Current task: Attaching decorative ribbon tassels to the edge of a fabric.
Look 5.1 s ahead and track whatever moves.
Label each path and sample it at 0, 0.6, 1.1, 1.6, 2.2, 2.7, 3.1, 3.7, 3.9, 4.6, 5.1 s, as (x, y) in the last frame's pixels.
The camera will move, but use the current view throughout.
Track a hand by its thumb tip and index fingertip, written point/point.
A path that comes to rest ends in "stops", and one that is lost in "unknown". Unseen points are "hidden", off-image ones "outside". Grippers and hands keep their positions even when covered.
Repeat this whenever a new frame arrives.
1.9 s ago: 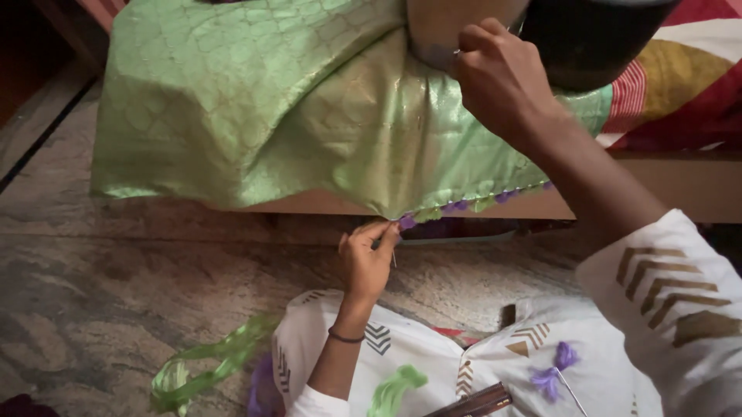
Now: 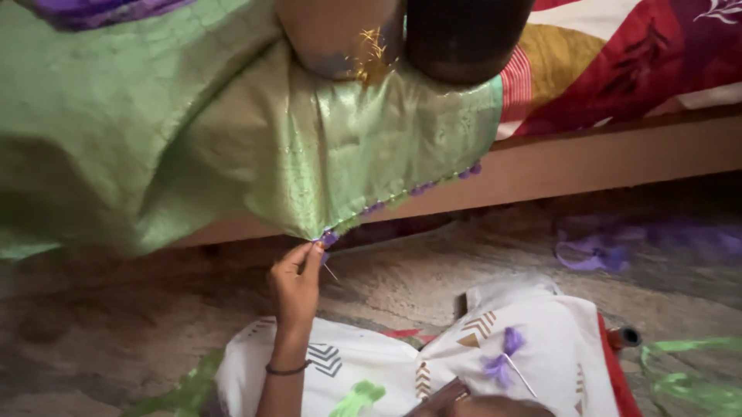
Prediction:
green satin fabric: (232, 133) (235, 136) (230, 125) (226, 138) (225, 140) (227, 145) (216, 143) (218, 139) (227, 143) (221, 144) (215, 144)
gold thread strand: hidden hidden hidden (525, 369) (376, 279) (325, 247) stops
left hand: (317, 246)/(317, 241) (318, 246)/(320, 241) (320, 241)/(320, 238) (321, 249)/(324, 244) (324, 248)/(329, 245) (324, 249)/(338, 249) (320, 249)/(325, 248) (327, 252)/(324, 246) (326, 253)/(337, 250) (316, 261)/(310, 254) (319, 257)/(323, 254)

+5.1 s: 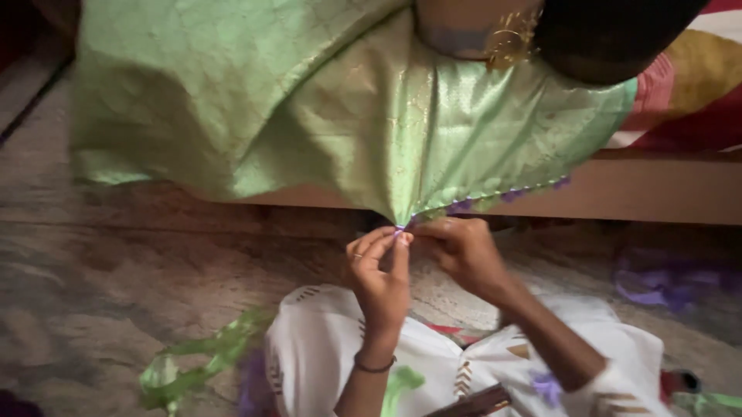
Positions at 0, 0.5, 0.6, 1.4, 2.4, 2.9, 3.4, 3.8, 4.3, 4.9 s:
green satin fabric: (322, 104) (325, 97) (324, 97) (327, 100) (333, 97) (330, 87) (338, 91) (337, 93) (329, 90) (334, 115)
purple thread bundle with needle: (401, 235) (403, 239) (404, 240) (407, 246) (416, 229) (414, 234) (421, 231) (419, 231) (413, 225) (413, 216)
gold thread strand: (409, 229) (414, 229) (415, 229) (422, 229) (416, 220) (416, 221) (420, 222) (419, 223) (413, 214) (412, 208)
left hand: (403, 239)/(406, 237) (400, 236)/(397, 228) (403, 235)/(398, 228) (418, 237)/(414, 234) (421, 241)/(412, 233) (412, 221)/(412, 217) (417, 231)/(414, 224) (407, 217)/(410, 218) (405, 211)/(412, 216) (402, 202)/(403, 205)
right hand: (420, 244)/(415, 231) (388, 221)/(392, 213) (401, 233)/(394, 214) (436, 246)/(425, 231) (427, 216)/(421, 217) (423, 231)/(424, 228) (424, 228)/(420, 218) (435, 223)/(430, 220) (419, 223)/(423, 206) (431, 214)/(430, 214)

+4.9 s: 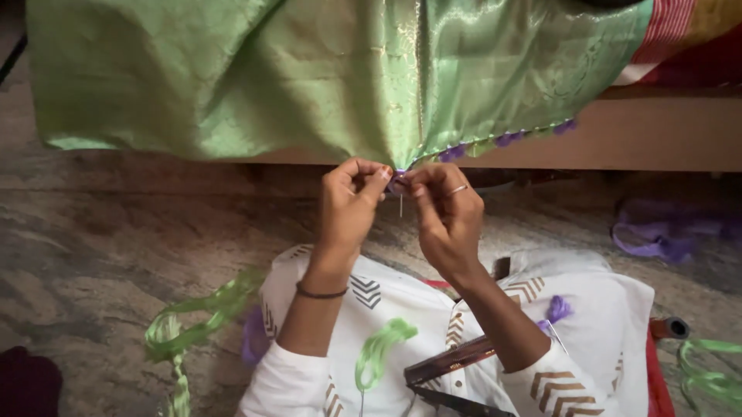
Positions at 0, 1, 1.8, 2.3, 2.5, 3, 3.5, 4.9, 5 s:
green satin fabric: (307, 75) (308, 49) (316, 49) (314, 55) (312, 60) (306, 59) (304, 62) (322, 67) (322, 67)
purple thread bundle with needle: (399, 185) (406, 184) (402, 186) (407, 185) (409, 183) (409, 182) (414, 195) (405, 184) (405, 184)
gold thread strand: (398, 177) (402, 166) (398, 165) (403, 171) (410, 170) (409, 169) (417, 173) (391, 188) (385, 189)
left hand: (388, 171)/(389, 175) (396, 172)/(390, 166) (393, 174)/(389, 169) (397, 172)/(397, 171) (397, 170)/(395, 170) (396, 171)/(393, 170) (403, 171)/(428, 180) (386, 193)/(385, 190) (378, 192)/(381, 193)
right hand: (417, 183)/(416, 183) (414, 171)/(414, 159) (409, 169)/(405, 158) (416, 180)/(413, 171) (424, 174)/(423, 170) (428, 173)/(424, 171) (445, 165)/(439, 158) unknown

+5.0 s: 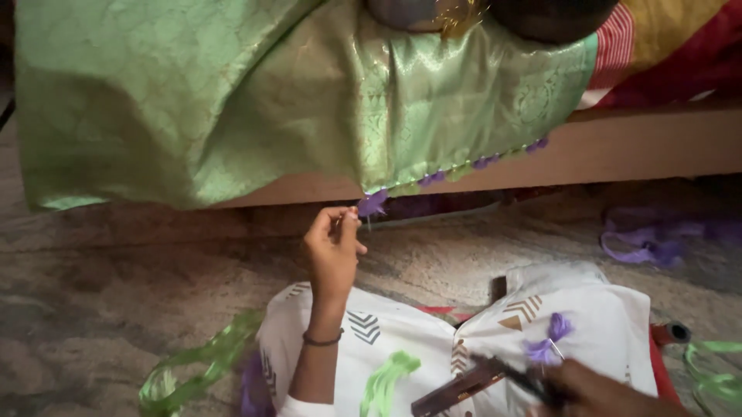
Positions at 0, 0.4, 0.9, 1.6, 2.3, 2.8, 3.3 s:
black-handled scissors: hidden (449, 281) (445, 279) (469, 277) (494, 229) (475, 218) (470, 219)
purple thread bundle with needle: (370, 206) (370, 206) (370, 206) (368, 199) (369, 228) (375, 230) (378, 229)
left hand: (351, 212)/(355, 212) (344, 207)/(351, 212) (351, 209)/(357, 214) (347, 182)/(352, 176) (366, 213)/(378, 216) (373, 222)/(385, 225) (375, 218)/(388, 221)

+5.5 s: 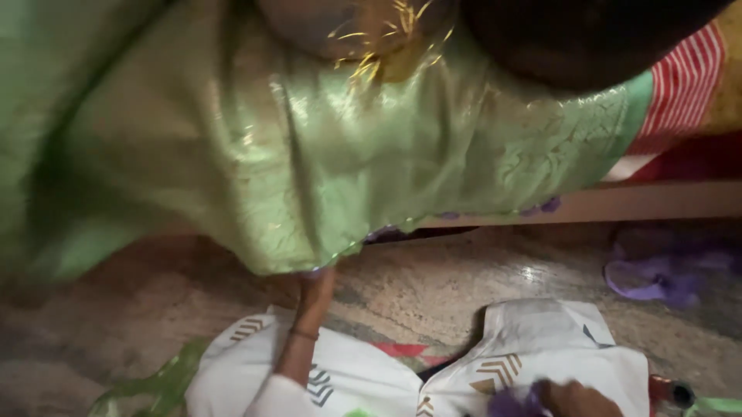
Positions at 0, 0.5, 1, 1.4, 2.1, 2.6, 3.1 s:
green satin fabric: (278, 145) (126, 154) (41, 196) (74, 194) (109, 194) (21, 232) (174, 136)
left hand: (332, 246)/(336, 236) (306, 238)/(309, 237) (290, 243)/(297, 231) (310, 244)/(315, 232) (356, 234)/(357, 235) (298, 265)/(319, 223) (342, 271)/(338, 252)

